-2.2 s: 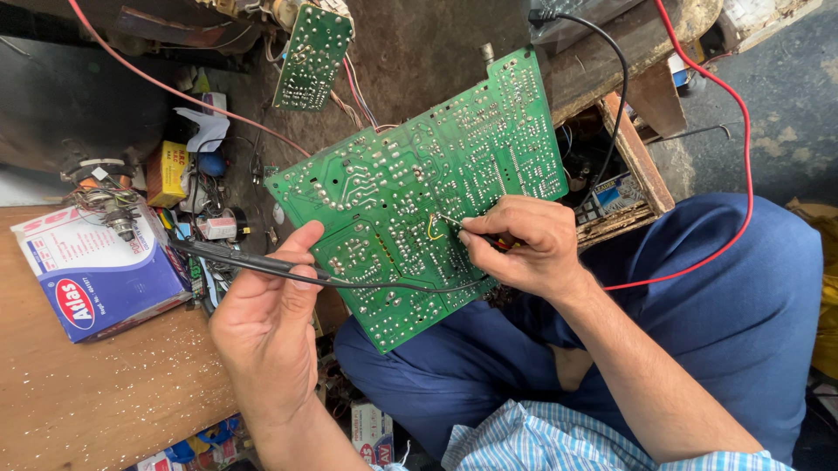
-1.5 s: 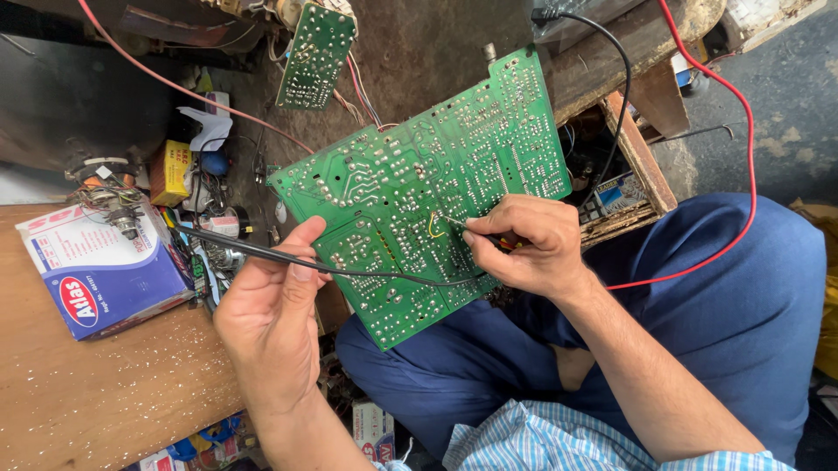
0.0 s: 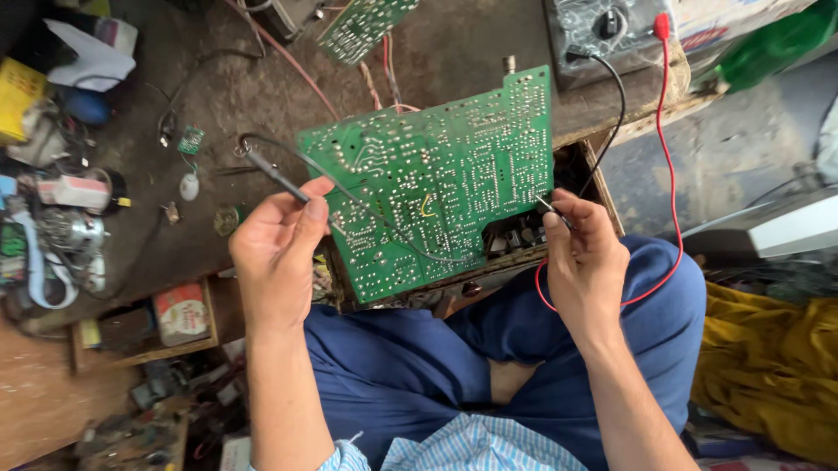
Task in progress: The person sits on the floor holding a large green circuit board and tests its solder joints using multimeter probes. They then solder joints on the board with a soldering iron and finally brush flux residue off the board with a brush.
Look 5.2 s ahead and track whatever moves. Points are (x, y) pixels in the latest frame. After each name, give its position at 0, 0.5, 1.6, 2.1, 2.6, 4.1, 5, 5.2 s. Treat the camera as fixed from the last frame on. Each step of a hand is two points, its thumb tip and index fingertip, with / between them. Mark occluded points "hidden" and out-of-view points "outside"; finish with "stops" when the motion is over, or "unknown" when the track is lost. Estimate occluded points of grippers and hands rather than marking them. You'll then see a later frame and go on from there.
large green circuit board: (429, 187) (388, 169) (380, 173) (380, 173) (380, 173) (380, 173) (390, 171) (392, 181)
multimeter probe with black lead: (288, 184) (267, 167) (278, 228) (373, 377) (456, 401) (485, 397) (535, 213) (532, 220)
multimeter probe with red lead: (562, 218) (552, 170) hidden (439, 383) (476, 409) hidden hidden hidden
left hand: (317, 205)/(319, 193) (294, 194)/(298, 180) (303, 240)/(293, 240) (384, 377)/(382, 365) (436, 409)/(434, 391) (452, 406)/(454, 384) (343, 241)/(350, 239) (338, 249)/(342, 249)
right hand: (550, 217)/(557, 203) (542, 171)/(547, 161) (471, 315)/(475, 288) (415, 393)/(416, 358) (446, 411)/(447, 386) (452, 407)/(466, 340) (509, 173)/(523, 156) (507, 182)/(520, 167)

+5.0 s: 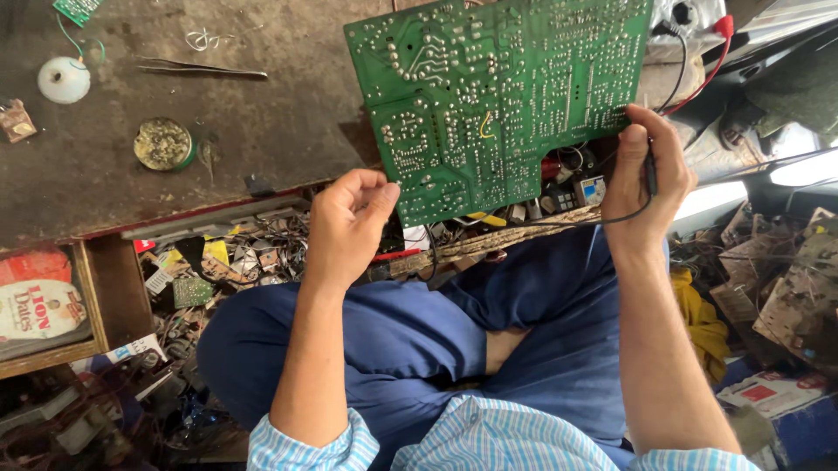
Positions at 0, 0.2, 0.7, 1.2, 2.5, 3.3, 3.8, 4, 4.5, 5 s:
large green circuit board: (491, 105) (494, 116) (508, 126) stops
multimeter probe with black lead: (649, 167) (632, 177) (592, 233) (529, 221) (535, 202) (537, 215) (547, 216) (545, 200) (534, 187) (557, 199)
left hand: (394, 188)/(394, 188) (396, 196)/(395, 198) (404, 199)/(390, 177) stops
right hand: (638, 124)/(636, 112) (620, 135)/(618, 124) (580, 185)/(586, 165) (511, 187)/(530, 181) (519, 176)/(535, 166) (521, 189)/(533, 184) (525, 194)/(540, 182) (529, 182)/(543, 171) (522, 176)/(532, 158) (540, 181)/(551, 170)

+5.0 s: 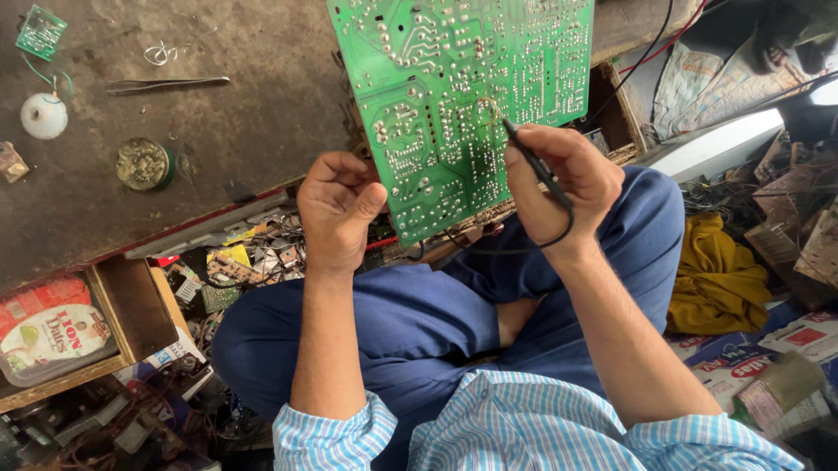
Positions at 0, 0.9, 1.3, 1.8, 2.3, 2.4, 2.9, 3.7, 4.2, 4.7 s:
multimeter probe with black lead: (536, 164) (521, 147) (521, 147) (508, 170) (506, 174) (514, 174) (509, 173) (506, 170) (513, 160) (514, 173)
left hand: (378, 189)/(362, 166) (376, 189)/(360, 161) (377, 190)/(359, 163) (382, 197)/(365, 169) (390, 205)/(371, 170) stops
right hand: (515, 147)/(525, 133) (503, 135)/(507, 120) (504, 136)/(507, 123) (495, 153)/(503, 141) (492, 159)/(499, 150) (498, 155)/(505, 145) (495, 155)/(502, 146) (488, 154)/(496, 142) (495, 148)/(502, 134) (492, 160)/(499, 147)

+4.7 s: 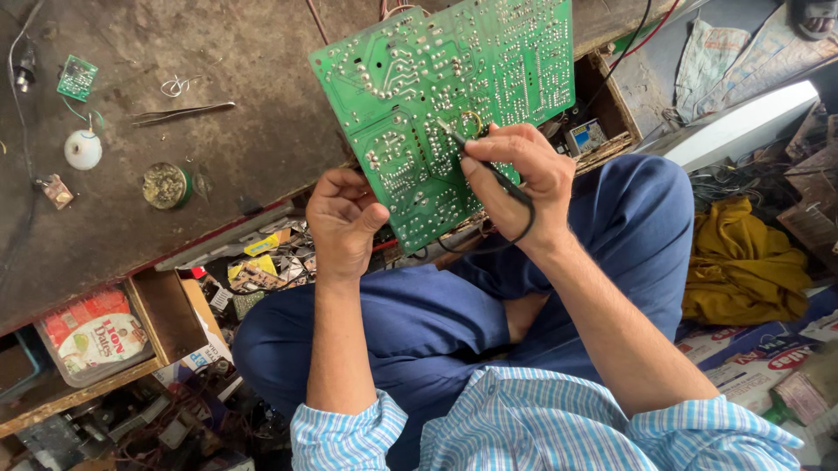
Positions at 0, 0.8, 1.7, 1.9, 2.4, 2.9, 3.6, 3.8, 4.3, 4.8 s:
large green circuit board: (458, 107) (456, 105) (456, 104) (458, 104) (459, 102) (434, 111) (432, 108) (447, 107) (458, 113) (455, 107)
multimeter probe with black lead: (494, 171) (497, 165) (497, 160) (491, 150) (486, 149) (592, 143) (591, 127) (590, 140) (594, 134) (611, 107)
left hand: (381, 210)/(363, 180) (378, 206)/(362, 176) (376, 205)/(359, 179) (376, 206)/(361, 180) (377, 205)/(360, 179) (378, 200)/(358, 169) (371, 197)/(344, 134) (369, 205)/(352, 137) (374, 200)/(366, 147) (374, 193)/(372, 157)
right hand: (472, 161)/(476, 148) (483, 158)/(486, 149) (480, 146)/(483, 136) (473, 141)/(472, 129) (469, 139)/(471, 127) (587, 98)/(596, 93) (563, 101)/(588, 84) (561, 115)/(582, 98) (549, 127)/(576, 106) (563, 95)/(588, 73)

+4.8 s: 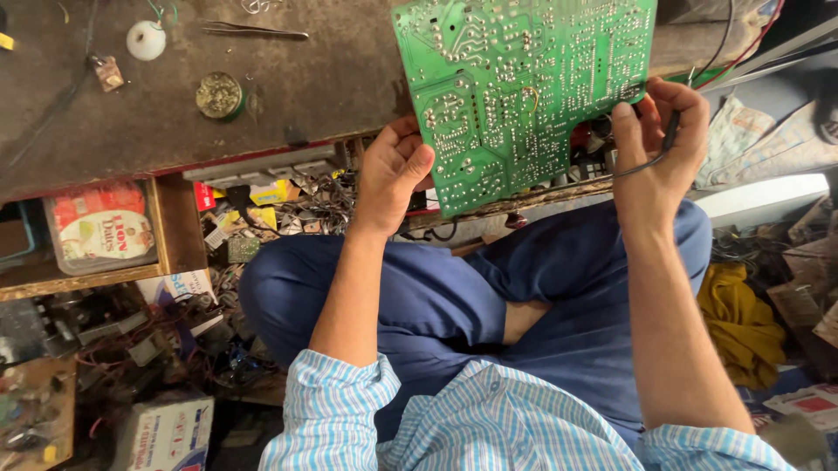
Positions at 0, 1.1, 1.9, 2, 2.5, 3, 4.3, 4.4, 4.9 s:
multimeter probe with black lead: (672, 126) (664, 164) (555, 161) (550, 142) (546, 129) (552, 133) (560, 136) (566, 129) (568, 135)
right hand: (629, 104)/(659, 88) (654, 140)/(658, 118) (542, 147)/(556, 131) (535, 131)/(550, 118) (527, 110)/(534, 98) (532, 115)/(536, 107) (542, 116)/(545, 112) (544, 114)/(546, 112) (548, 115)/(551, 114)

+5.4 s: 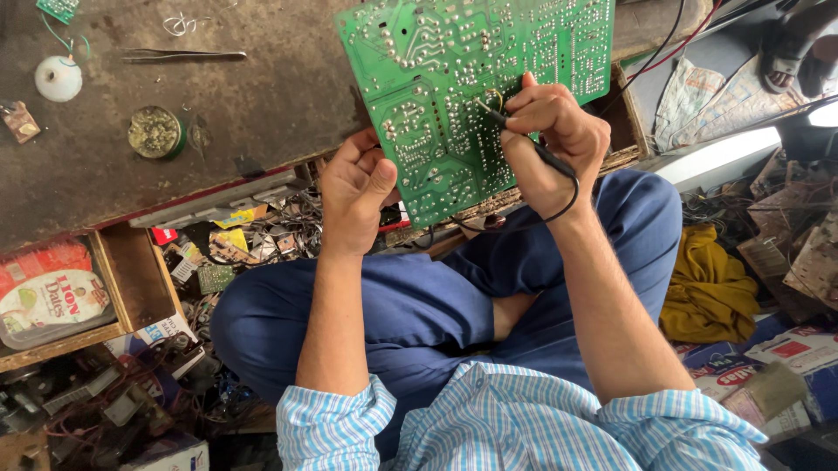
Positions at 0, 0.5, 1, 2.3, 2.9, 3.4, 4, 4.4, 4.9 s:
large green circuit board: (484, 86) (477, 83) (482, 96) (493, 106) (515, 71) (497, 46) (489, 44) stops
multimeter probe with black lead: (537, 147) (771, 147) outside hidden hidden hidden hidden hidden hidden
wooden drawer full of tools and parts: (487, 200) (487, 200) (487, 200) (487, 200) (487, 200) (487, 200) (489, 169) (484, 151) (497, 149)
left hand: (389, 162)/(390, 131) (387, 156)/(384, 121) (383, 158)/(363, 127) (395, 201)/(389, 183) (422, 182)/(416, 155) (439, 155)/(430, 138) (404, 190)/(385, 169) (336, 234)/(325, 202) (231, 297)/(283, 242)
right hand: (511, 131)/(513, 128) (778, 133)/(779, 101) outside (599, 152)/(608, 113) (620, 114)/(621, 69) (600, 108)/(629, 44) (508, 198)/(533, 192) (488, 157)/(508, 144) (414, 121)/(399, 119)

